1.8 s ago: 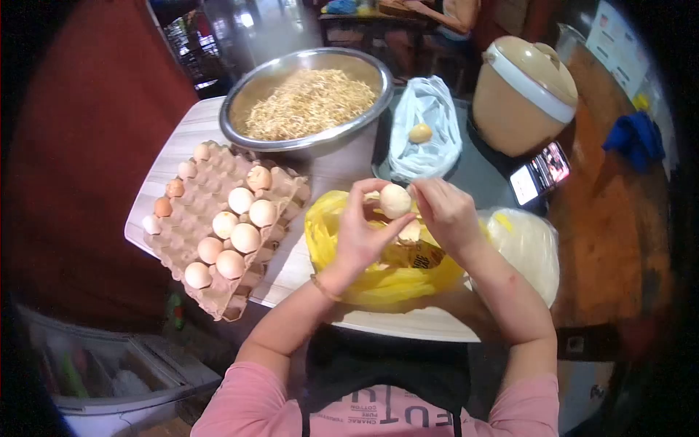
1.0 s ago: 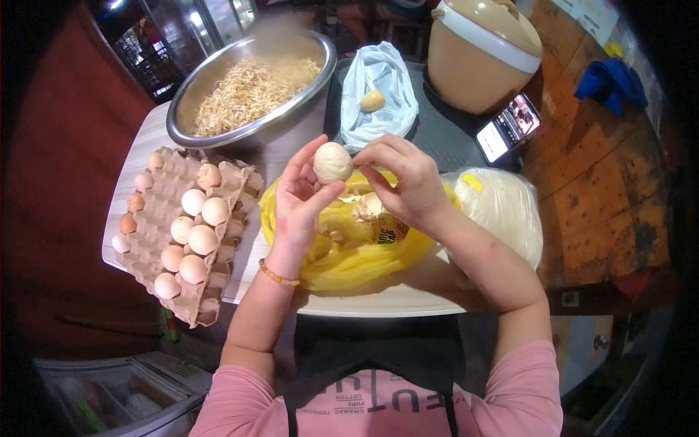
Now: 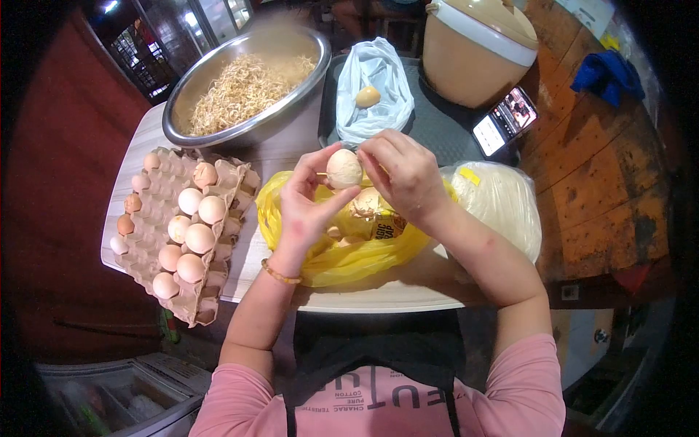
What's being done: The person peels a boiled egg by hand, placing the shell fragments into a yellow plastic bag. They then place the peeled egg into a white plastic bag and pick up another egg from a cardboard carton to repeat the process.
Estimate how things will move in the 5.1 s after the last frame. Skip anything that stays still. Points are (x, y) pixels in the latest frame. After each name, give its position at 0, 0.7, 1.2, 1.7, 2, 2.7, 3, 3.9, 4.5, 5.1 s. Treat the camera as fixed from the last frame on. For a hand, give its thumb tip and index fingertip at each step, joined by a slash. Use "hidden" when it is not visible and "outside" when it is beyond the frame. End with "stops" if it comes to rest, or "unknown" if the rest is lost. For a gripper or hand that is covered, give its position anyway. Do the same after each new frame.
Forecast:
left hand: (356, 191)/(336, 143) (353, 187)/(337, 142) (352, 186)/(336, 139) (350, 186)/(333, 139) (349, 186)/(334, 140) (343, 184)/(337, 142) (341, 182)/(337, 140) (341, 184)/(343, 146) (341, 185)/(344, 147) (336, 181)/(344, 155)
right hand: (364, 154)/(370, 152) (361, 164)/(362, 161) (366, 155)/(367, 146) (362, 165)/(361, 156) (361, 169)/(368, 161) (370, 151)/(372, 144) (360, 167)/(359, 156) (362, 172)/(361, 160) (371, 152)/(371, 145) (354, 169)/(353, 160)

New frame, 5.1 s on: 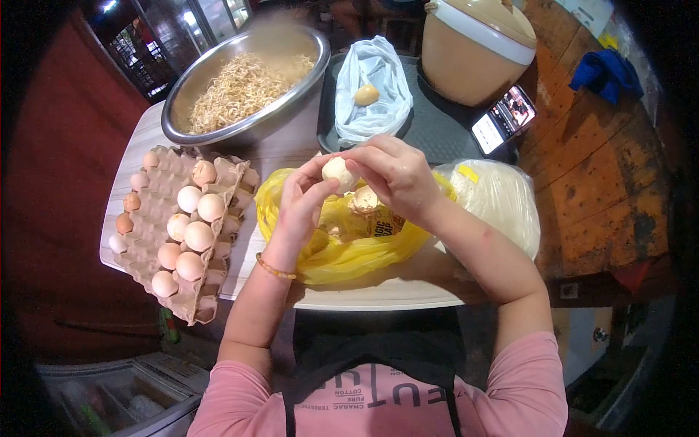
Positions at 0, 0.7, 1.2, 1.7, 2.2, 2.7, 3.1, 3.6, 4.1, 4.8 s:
left hand: (335, 178)/(343, 153) (334, 176)/(346, 153) (335, 177)/(342, 161) (334, 177)/(343, 157) (337, 174)/(338, 144) (344, 184)/(337, 142) (346, 192)/(332, 136) (333, 188)/(320, 126) (335, 188)/(323, 132) (336, 185)/(325, 132)
right hand: (353, 166)/(352, 157) (357, 155)/(362, 152) (355, 164)/(354, 162) (354, 161)/(357, 156) (354, 160)/(350, 152) (355, 158)/(360, 155) (360, 151)/(367, 148) (370, 150)/(372, 149) (357, 169)/(361, 160) (364, 149)/(370, 144)

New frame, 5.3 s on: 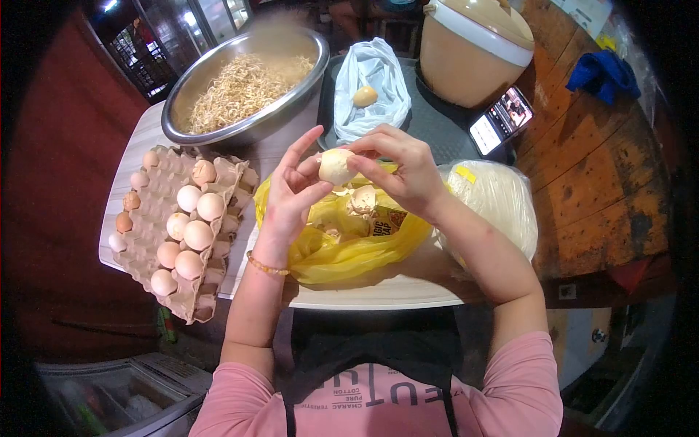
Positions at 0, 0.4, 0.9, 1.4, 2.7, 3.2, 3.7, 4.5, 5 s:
partly peeled boiled egg: (336, 167) (344, 170) (348, 171) (346, 176) (334, 162) (339, 169) (345, 181) stops
left hand: (331, 185)/(319, 128) (339, 190)/(322, 129) (341, 189)/(324, 128) (341, 174)/(341, 154) (323, 161)/(332, 152) (337, 174)/(331, 158) (349, 183)/(338, 171) (347, 182)/(342, 170) (347, 182)/(344, 174)
right hand: (354, 158)/(355, 149) (358, 159)/(355, 150) (363, 149)/(370, 146) (357, 160)/(367, 159) (352, 169)/(355, 151) (353, 165)/(357, 155) (360, 169)/(369, 168) (351, 166)/(350, 159) (355, 166)/(356, 161)

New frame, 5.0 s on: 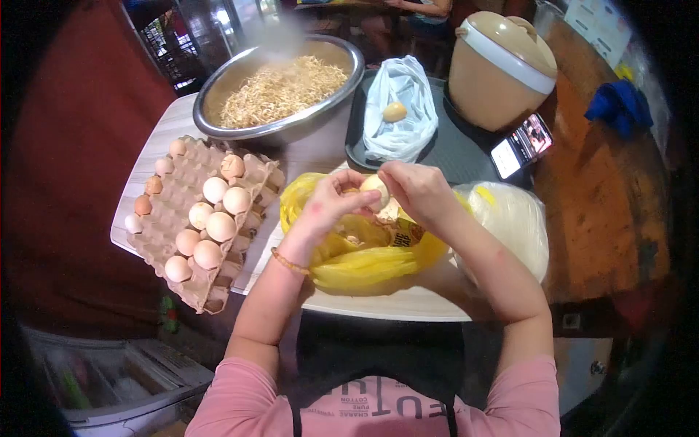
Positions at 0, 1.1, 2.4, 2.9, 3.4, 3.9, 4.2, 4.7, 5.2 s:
partly peeled boiled egg: (374, 192) (373, 184) (351, 160) (372, 175) (376, 183) (380, 178) (375, 184) (364, 171) (366, 175)
left hand: (376, 191)/(371, 183) (372, 188)/(373, 170) (337, 163)/(346, 140) (362, 182)/(364, 148) (371, 186)/(367, 155) (369, 182)/(367, 158) (378, 188)/(371, 161) (359, 173)/(357, 147) (361, 175)/(353, 151)
right hand: (384, 176)/(386, 171) (387, 165)/(386, 161) (385, 176)/(398, 181) (388, 172)/(393, 161) (389, 168)/(400, 170) (395, 164)/(405, 165) (389, 175)/(399, 174) (391, 172)/(405, 176) (385, 175)/(389, 173)

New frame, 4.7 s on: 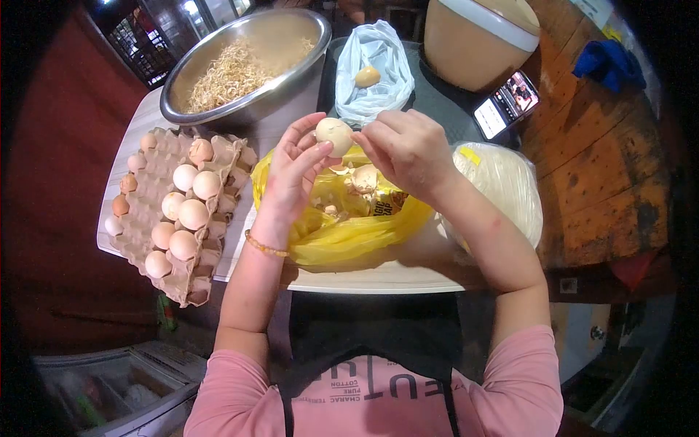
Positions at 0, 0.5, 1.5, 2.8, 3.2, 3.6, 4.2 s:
left hand: (327, 141)/(324, 114) (329, 142)/(320, 119) (332, 141)/(325, 121) (317, 138)/(322, 115) (326, 140)/(326, 118) (319, 136)/(323, 111) (344, 154)/(333, 121)
right hand: (361, 135)/(376, 138) (355, 139)/(359, 137) (358, 135)/(361, 131) (354, 142)/(358, 132) (364, 135)/(370, 131) (365, 136)/(371, 132) (356, 140)/(359, 131)

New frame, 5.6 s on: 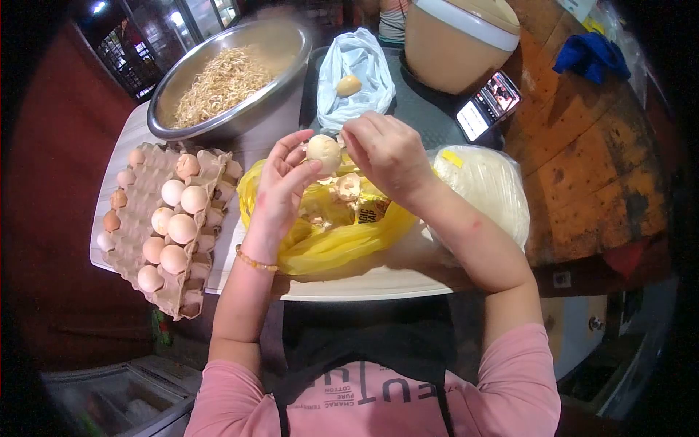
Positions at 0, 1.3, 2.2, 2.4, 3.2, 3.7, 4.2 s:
right hand: (348, 136)/(357, 136) (340, 149)/(341, 146) (336, 148)/(333, 138) (334, 149)/(334, 140) (343, 139)/(348, 134) (332, 145)/(330, 131) (345, 134)/(350, 133)

